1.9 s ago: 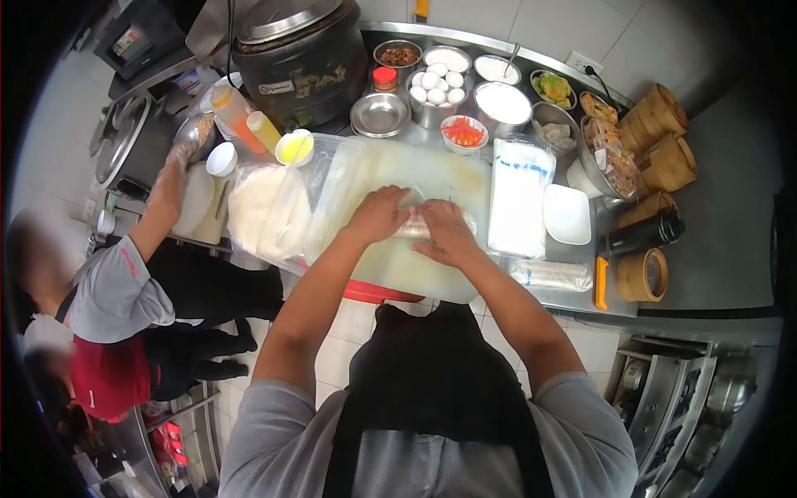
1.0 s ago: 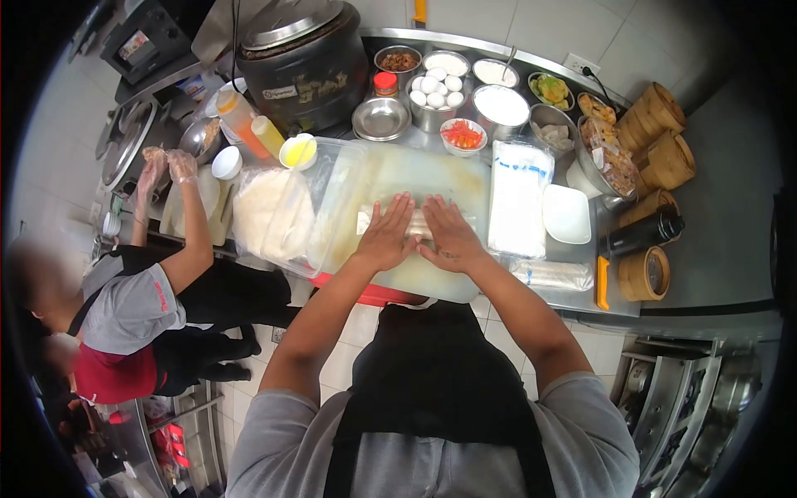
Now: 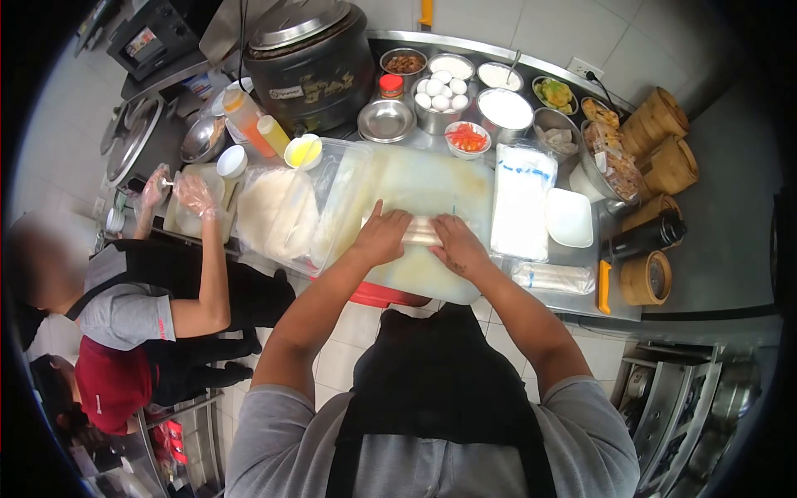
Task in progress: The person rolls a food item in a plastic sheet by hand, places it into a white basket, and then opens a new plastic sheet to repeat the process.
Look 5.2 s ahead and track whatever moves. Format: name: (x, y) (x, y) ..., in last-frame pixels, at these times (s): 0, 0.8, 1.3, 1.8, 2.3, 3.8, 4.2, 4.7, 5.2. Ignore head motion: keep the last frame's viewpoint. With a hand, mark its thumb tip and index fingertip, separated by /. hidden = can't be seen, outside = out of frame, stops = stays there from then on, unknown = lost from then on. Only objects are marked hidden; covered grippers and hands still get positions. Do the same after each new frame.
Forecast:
plastic-wrapped food roll: (421, 230) (419, 239) (423, 240) (417, 246) (423, 249) (421, 247) (424, 243) (423, 222) (423, 217)
left hand: (397, 240)/(409, 212) (398, 249)/(406, 220) (403, 249)/(404, 230) (397, 218)/(405, 204) (394, 221)/(405, 205) (394, 261)/(403, 236) (397, 246)/(402, 229) (397, 220)/(395, 213) (400, 212)/(407, 197)
right hand: (434, 246)/(433, 217) (435, 252)/(433, 227) (436, 249)/(434, 227) (423, 262)/(424, 228) (395, 269)/(397, 238) (444, 259)/(443, 229) (443, 254)/(446, 231) (441, 226)/(450, 213) (443, 218)/(450, 198)

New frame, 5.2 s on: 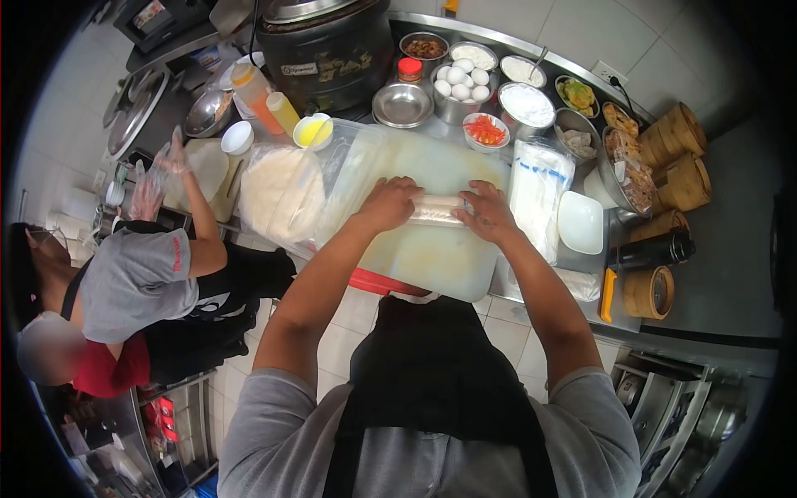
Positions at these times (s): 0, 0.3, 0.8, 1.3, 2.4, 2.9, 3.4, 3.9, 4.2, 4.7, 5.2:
plastic-wrapped food roll: (435, 209) (431, 212) (422, 229) (411, 242) (360, 424) (368, 464) (415, 487) outside outside stops
left hand: (412, 203)/(420, 187) (426, 226)/(427, 193) (424, 260)/(415, 225) (411, 281)/(415, 288) (350, 420)/(347, 407) (352, 468)/(346, 452) (405, 493)/(397, 488) outside outside outside outside
right hand: (456, 212)/(464, 192) (445, 228)/(448, 194) (444, 254)/(446, 210) (427, 260)/(416, 224) (355, 422)/(353, 411) (359, 460)/(355, 457) (400, 485)/(401, 483) outside outside outside outside

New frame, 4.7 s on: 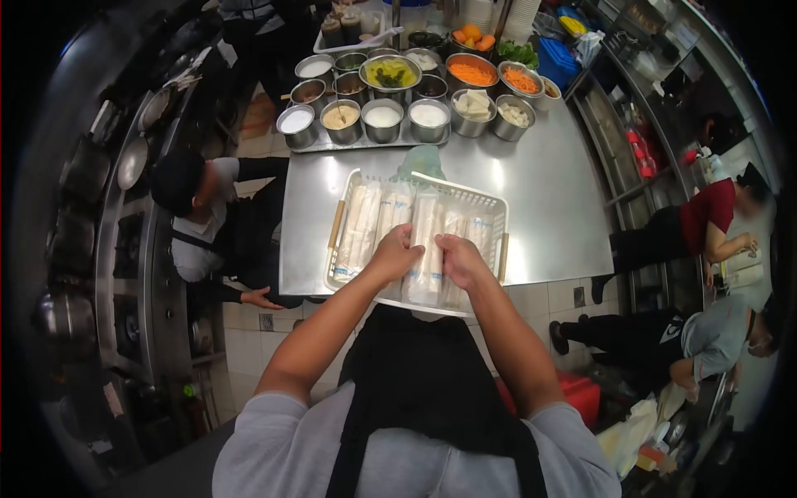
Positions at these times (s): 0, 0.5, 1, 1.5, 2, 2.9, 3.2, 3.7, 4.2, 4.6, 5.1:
plastic-wrapped food roll: (426, 247) (428, 246) (429, 239) (426, 241) (429, 239) (442, 243) (445, 258) (445, 258) hidden hidden hidden
left hand: (421, 245)/(410, 224) (421, 292)/(420, 265) (428, 283)/(421, 253) (423, 268)/(408, 236) (428, 259)/(422, 226) (450, 247)/(452, 219) (449, 249)/(453, 222) (526, 262)/(542, 247) (599, 341)/(614, 337) (607, 403)/(617, 403) (585, 456)/(590, 459)
right hand: (436, 231)/(428, 233) (426, 234)/(424, 237) (433, 242)/(444, 224) (424, 246)/(438, 222) (434, 248)/(441, 229) (429, 289)/(431, 274) (426, 298)/(432, 293) (502, 320)/(506, 321) (579, 431)/(579, 431) outside outside

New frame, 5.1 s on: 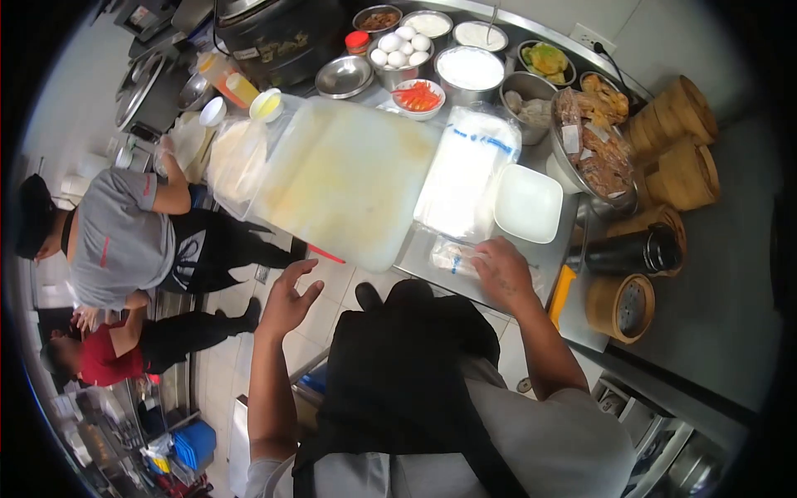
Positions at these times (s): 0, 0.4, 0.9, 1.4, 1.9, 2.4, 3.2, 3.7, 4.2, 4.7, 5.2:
clear plastic sheet: hidden hidden (472, 169) (479, 173) (461, 173) (467, 166) (500, 85) (322, 193) (328, 210) (309, 212) (239, 228)
left hand: (320, 284)/(313, 260) (317, 253)/(316, 229) (258, 267)/(259, 251) (243, 281)/(242, 265) (249, 288)/(247, 270) (258, 285)/(257, 269) (261, 284)/(260, 267) (270, 228)/(273, 207) (311, 225)/(303, 215) (273, 186)/(274, 188) (233, 217)/(243, 208)
right hand: (476, 257)/(482, 250) (473, 171)/(481, 159) (485, 118)/(489, 118) (487, 127)/(493, 123) (478, 119)/(482, 116) (488, 108)/(497, 106) (584, 65)/(591, 66) (286, 262)/(279, 256) (295, 279)/(287, 276) (316, 286)/(318, 267) (327, 183)/(354, 158)

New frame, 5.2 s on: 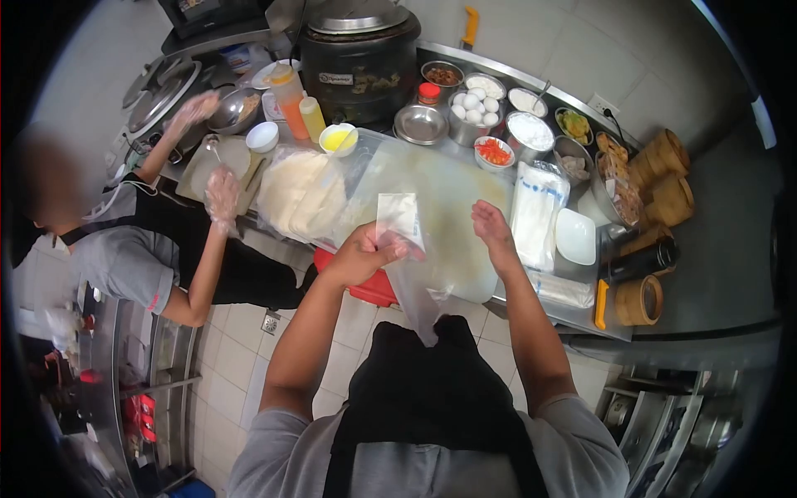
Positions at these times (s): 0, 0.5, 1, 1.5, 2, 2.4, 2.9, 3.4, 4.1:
clear plastic sheet: (408, 255) (433, 231) (463, 226) (447, 229) (447, 221) (437, 222) (439, 224) (441, 226) (431, 218)
left hand: (406, 244)/(411, 235) (383, 205)/(386, 205) (407, 181)/(406, 189) (407, 178)/(404, 182) (420, 171)/(412, 159) (448, 229)/(441, 199) (434, 229)/(425, 199) (445, 239)/(438, 205) (432, 243)/(428, 223)
right hand: (471, 219)/(478, 200) (475, 192)/(469, 189) (512, 184)/(506, 187) (500, 197)/(502, 197) (499, 188)/(504, 184) (496, 191)/(504, 185) (459, 232)/(479, 207) (451, 237)/(473, 214) (452, 238)/(473, 214)

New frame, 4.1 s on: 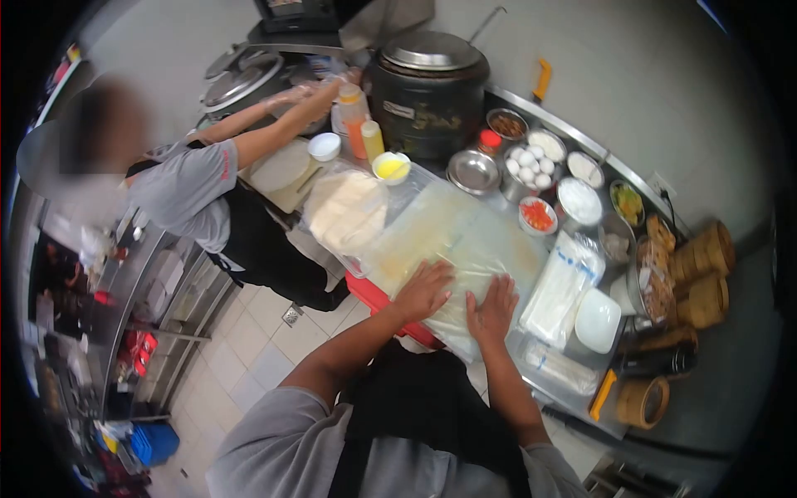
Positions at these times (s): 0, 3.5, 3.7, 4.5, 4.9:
clear plastic sheet: (455, 268) hidden hidden (432, 313) (432, 313)

